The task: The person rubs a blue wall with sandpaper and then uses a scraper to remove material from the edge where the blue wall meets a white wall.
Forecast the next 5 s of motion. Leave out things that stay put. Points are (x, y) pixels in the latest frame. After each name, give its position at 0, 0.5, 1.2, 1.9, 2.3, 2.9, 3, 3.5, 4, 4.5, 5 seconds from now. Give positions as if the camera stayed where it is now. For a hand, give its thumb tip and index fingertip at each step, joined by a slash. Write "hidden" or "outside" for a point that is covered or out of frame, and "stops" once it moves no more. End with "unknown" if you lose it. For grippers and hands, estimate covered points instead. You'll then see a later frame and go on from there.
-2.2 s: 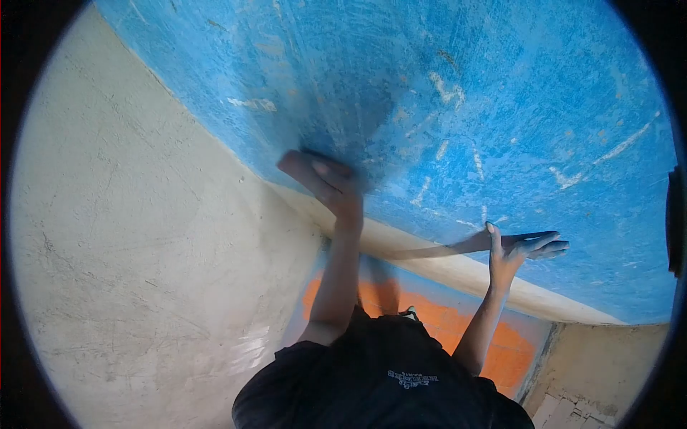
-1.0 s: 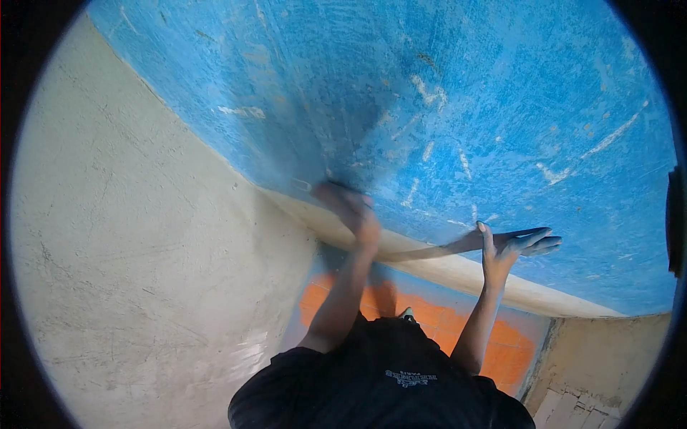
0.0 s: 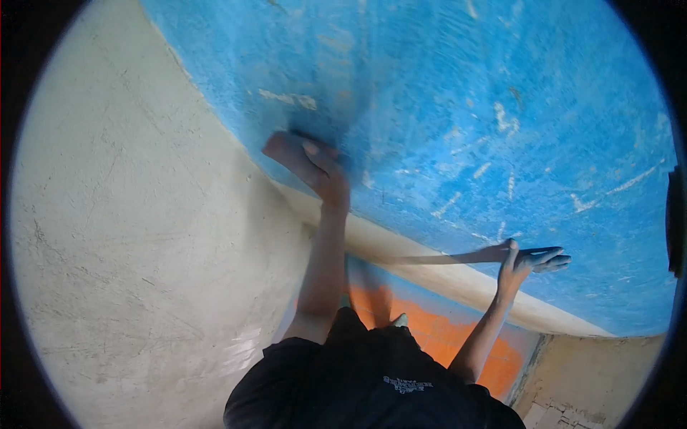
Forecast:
folded sheet of sandpaper: (294, 156) (240, 129) (287, 158) (308, 137) (302, 101) (278, 38) (315, 88) (296, 117) (297, 120) (253, 98) (343, 213)
left hand: (310, 145)/(289, 142) (259, 126)/(240, 116) (311, 170)/(301, 150) (323, 159)/(315, 123) (322, 136)/(310, 88) (311, 69)/(299, 19) (341, 120)/(335, 74) (329, 138)/(319, 104) (334, 136)/(328, 108) (293, 114)/(278, 87) (337, 226)/(348, 215)

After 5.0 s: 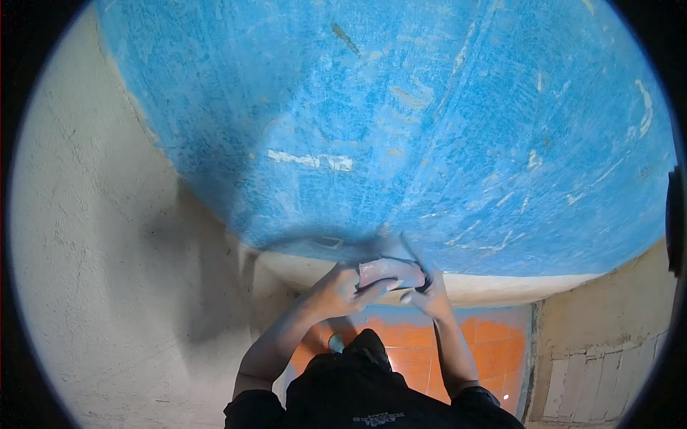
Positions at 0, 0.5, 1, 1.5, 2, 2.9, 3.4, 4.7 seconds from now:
folded sheet of sandpaper: (391, 272) (565, 260) (465, 179) (453, 75) outside hidden hidden hidden
left hand: (393, 287)/(401, 273) (352, 221)/(311, 199) (366, 228)/(315, 201) (365, 228)/(318, 202) (359, 224)/(322, 203) (340, 228)/(330, 209) stops
right hand: (404, 298)/(394, 253) (549, 248)/(561, 243) (442, 205)/(454, 164) (445, 108)/(420, 63) (361, 31)/outside outside unknown

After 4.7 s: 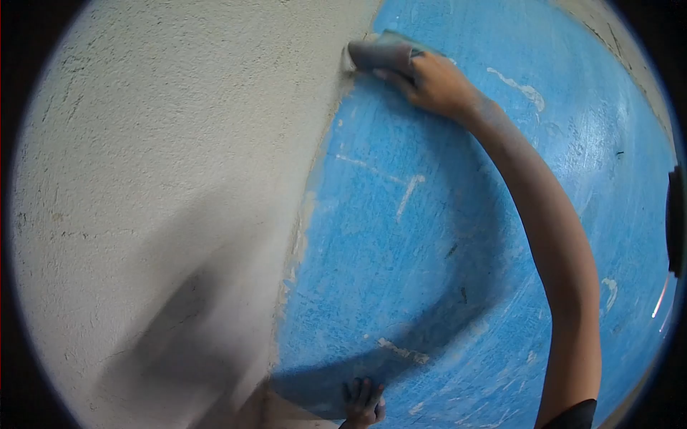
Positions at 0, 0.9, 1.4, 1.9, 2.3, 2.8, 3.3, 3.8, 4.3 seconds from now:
folded sheet of sandpaper: (389, 55) (388, 43) (393, 39) (412, 24) (401, 39) (407, 29) (415, 23) (428, 16) (410, 24)
right hand: (390, 71)/(396, 65) (389, 62)/(380, 52) (400, 52)/(395, 43) (407, 51)/(404, 42) (406, 51)/(402, 43) (415, 47)/(408, 39) (413, 52)/(409, 45) (418, 31)/(422, 28) (411, 42)/(405, 33)

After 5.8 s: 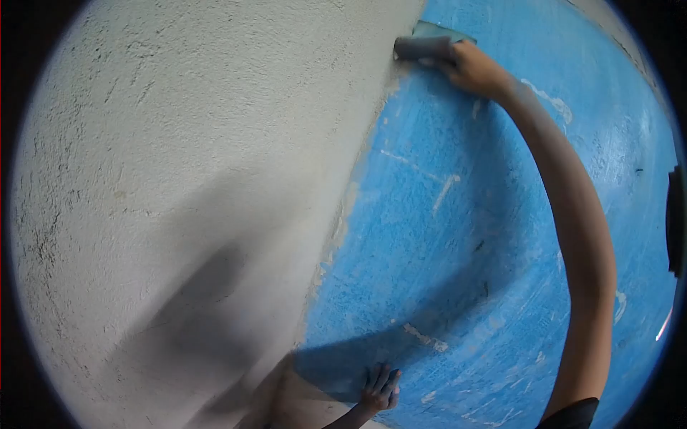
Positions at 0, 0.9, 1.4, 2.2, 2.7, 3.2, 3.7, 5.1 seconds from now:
folded sheet of sandpaper: (429, 45) (420, 87) (431, 94) (480, 74) (442, 130) (378, 214) (393, 194) (378, 180)
right hand: (436, 54)/(427, 43) (439, 102)/(426, 92) (440, 115)/(424, 99) (476, 101)/(471, 90) (445, 168)/(434, 157) (398, 238)/(393, 232) (407, 219)/(390, 199) (385, 194)/(372, 185)

